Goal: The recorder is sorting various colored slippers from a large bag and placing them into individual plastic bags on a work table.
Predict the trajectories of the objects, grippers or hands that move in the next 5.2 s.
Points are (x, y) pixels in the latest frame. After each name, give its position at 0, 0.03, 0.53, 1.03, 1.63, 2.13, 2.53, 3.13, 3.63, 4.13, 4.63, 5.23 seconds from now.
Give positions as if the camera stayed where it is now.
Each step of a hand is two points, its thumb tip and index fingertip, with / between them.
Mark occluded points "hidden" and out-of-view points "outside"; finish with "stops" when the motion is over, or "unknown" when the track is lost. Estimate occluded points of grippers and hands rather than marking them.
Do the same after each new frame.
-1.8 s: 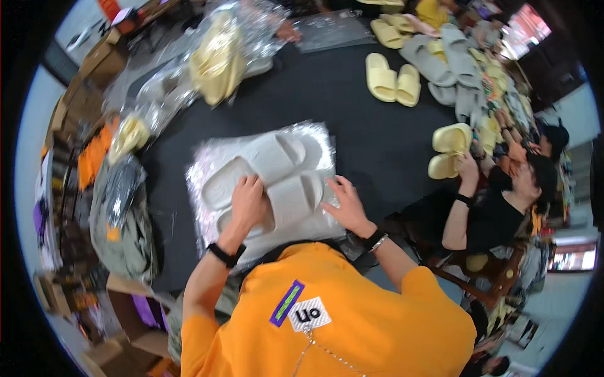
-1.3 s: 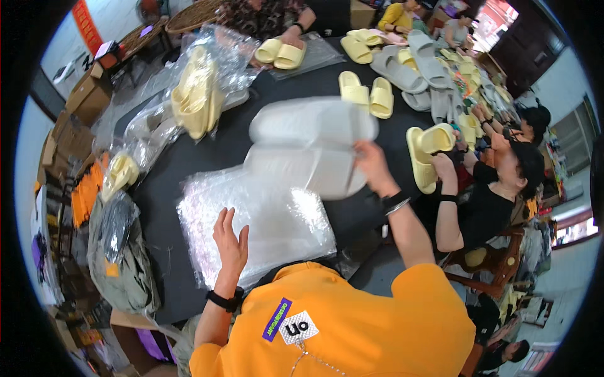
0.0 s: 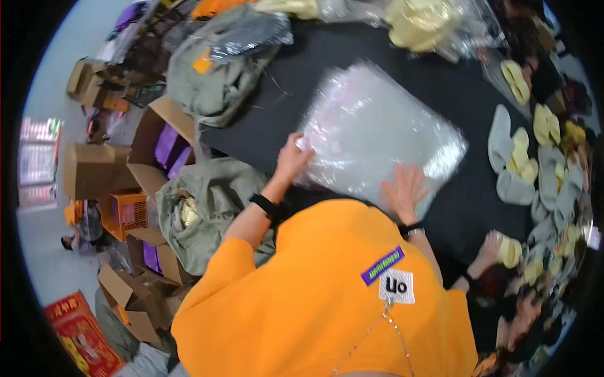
pair of black slippers: (251, 38) (251, 38) (251, 38) (248, 36) (254, 21) (336, 96) (362, 140) (362, 140) (367, 137) (281, 105) (394, 148) (377, 92)
clear plastic bag for black slippers: (249, 39) (249, 39) (249, 39) (247, 38) (254, 25) (339, 93) (353, 134) (352, 136) (368, 137) (378, 143) (377, 151) (399, 161)
left hand: (308, 151)/(301, 136) (307, 152)/(298, 136) (345, 155)/(349, 145) (268, 53)/(265, 29) (238, 36)/(236, 21) (314, 32)/(323, 17) (321, 101)/(324, 103) (315, 148)/(325, 141) (362, 148)/(366, 132) (259, 114)/(258, 102) (386, 148)/(395, 142) (347, 95)/(358, 85)
right hand: (384, 185)/(400, 167) (383, 187)/(401, 168) (366, 198)/(379, 168) (369, 205)/(382, 177) (368, 203)/(380, 175) (417, 170)/(418, 148) (416, 170)/(427, 168) (421, 165)/(423, 164) (419, 171)/(416, 174) (432, 191)/(428, 194) (410, 197)/(409, 200) (410, 191)/(425, 180)

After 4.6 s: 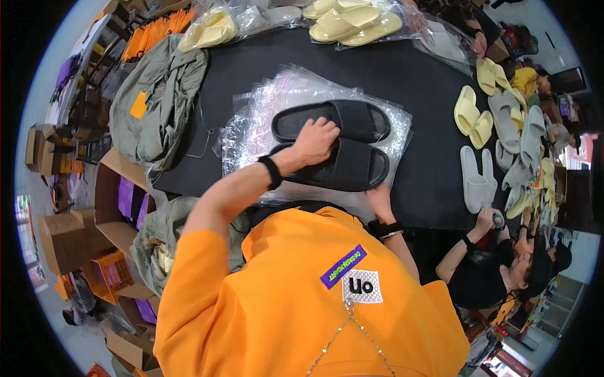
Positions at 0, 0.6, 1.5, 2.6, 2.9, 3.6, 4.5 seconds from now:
pair of black slippers: (330, 144) (292, 96) (306, 121) (294, 126) (340, 155) (468, 121) (468, 121)
clear plastic bag for black slippers: (316, 151) (319, 139) stops
left hand: (327, 144)/(334, 135) (274, 104)/(282, 90) (286, 137)/(291, 123) (277, 136)/(286, 120) (341, 159)/(353, 148) (300, 169)/(303, 161) (345, 160)/(353, 126)
right hand: (366, 184)/(367, 187) (364, 178)/(377, 163) (378, 184)/(377, 174) (353, 176)/(378, 146) (381, 181)/(386, 164) (388, 194)/(373, 186) (350, 331)/(332, 331)

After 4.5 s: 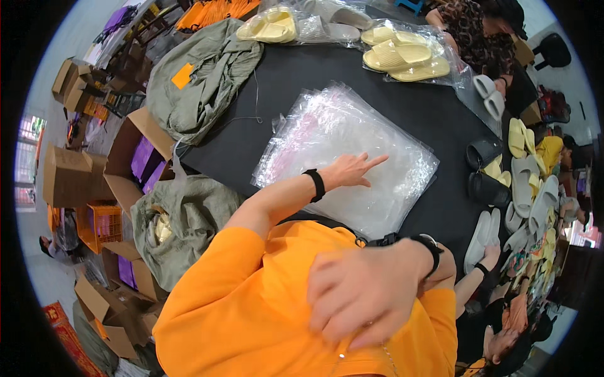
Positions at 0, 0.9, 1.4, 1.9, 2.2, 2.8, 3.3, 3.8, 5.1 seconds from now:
yellow slippers in clear bag: (268, 26) (273, 22) (330, 13) (392, 174) (395, 181) (392, 175) stops
large green woven sack: (181, 226) (181, 226) (181, 226) (181, 226) (181, 226) (181, 226) (164, 247) (157, 241) (106, 290)
left hand: (368, 186)/(384, 157) (280, 35)/(279, 18) outside (362, 224)/(362, 216) (353, 229)/(361, 215) (266, 246)/(263, 240) (206, 243)/(198, 238) (206, 256)/(188, 249) (190, 272)/(192, 259)
right hand: (347, 342)/(329, 340) (352, 199)/(374, 174) (352, 198)/(373, 173) (355, 236)/(353, 225) (368, 253)/(359, 237) (345, 270)/(326, 254) (286, 265)/(275, 244) (237, 257)/(237, 245) (230, 293)/(234, 295)

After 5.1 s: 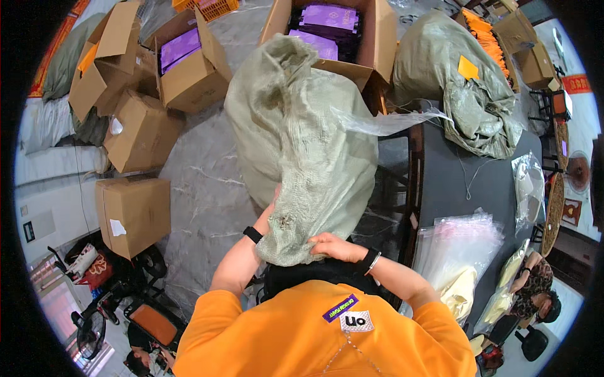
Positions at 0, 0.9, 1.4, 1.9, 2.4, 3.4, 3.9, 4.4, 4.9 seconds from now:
large green woven sack: (302, 151) (339, 162) (309, 155) (320, 144) (310, 151) (219, 190) (544, 40) hidden (550, 110)
left hand: (304, 193)/(311, 178) (320, 251)/(330, 245) (300, 148)/(294, 135) (276, 115)/(245, 108) (245, 147)/(245, 141) (124, 193)/(139, 172) unknown
right hand: (310, 252)/(307, 254) (324, 243)/(316, 208) (324, 235)/(316, 227) (381, 223)/(389, 217) (352, 228)/(351, 218) (215, 145)/(209, 144) unknown

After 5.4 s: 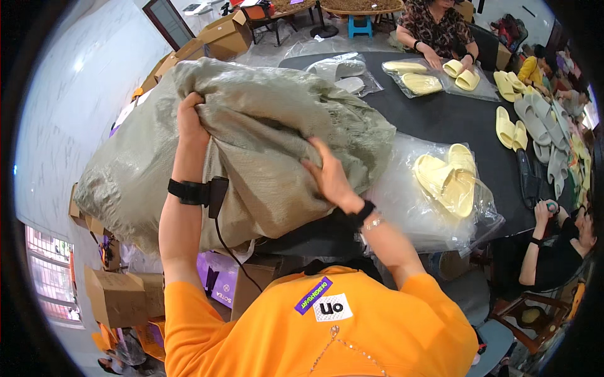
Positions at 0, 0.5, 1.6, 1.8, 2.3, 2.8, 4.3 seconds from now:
large green woven sack: (236, 156) (220, 157) (239, 149) (204, 159) (231, 132) (239, 133) (258, 127)
left hand: (203, 94)/(207, 88) (260, 112)/(265, 112) (128, 177)/(112, 180) (130, 237)/(136, 232) (138, 139)/(146, 136) (147, 127)/(153, 123) (339, 105)/(356, 96)
right hand: (303, 165)/(313, 146) (327, 177)/(322, 164) (361, 51)/(352, 54) (364, 62)/(359, 66) (371, 78)/(362, 75) (268, 119)/(257, 91) (300, 224)/(299, 195)

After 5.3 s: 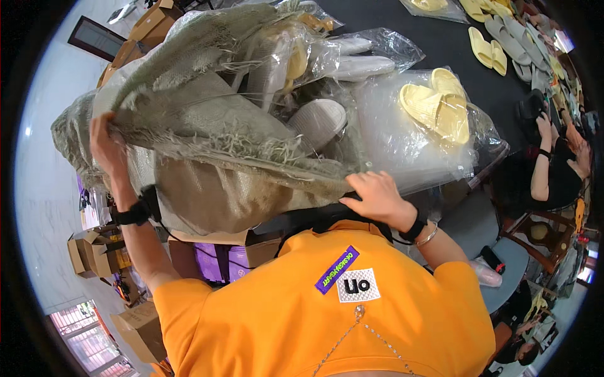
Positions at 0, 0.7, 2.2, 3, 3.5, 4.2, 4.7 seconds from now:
yellow slippers in clear bag: (436, 106) (436, 106) (436, 106) (449, 109) (453, 101) (437, 112) (440, 115)
large green woven sack: (203, 127) (192, 141) (285, 90) stops
left hand: (109, 133)/(110, 113) (158, 156)/(182, 130) (317, 135)/(320, 116) (449, 142)/(449, 121) (427, 99)/(424, 64) (425, 183)/(437, 171) (391, 149)/(383, 132)
right hand: (347, 198)/(354, 186) (332, 219)/(327, 213) (440, 204)/(434, 195) (487, 121)/(485, 121) (495, 100)/(494, 105) (450, 165)/(448, 163) (455, 168)/(459, 165)

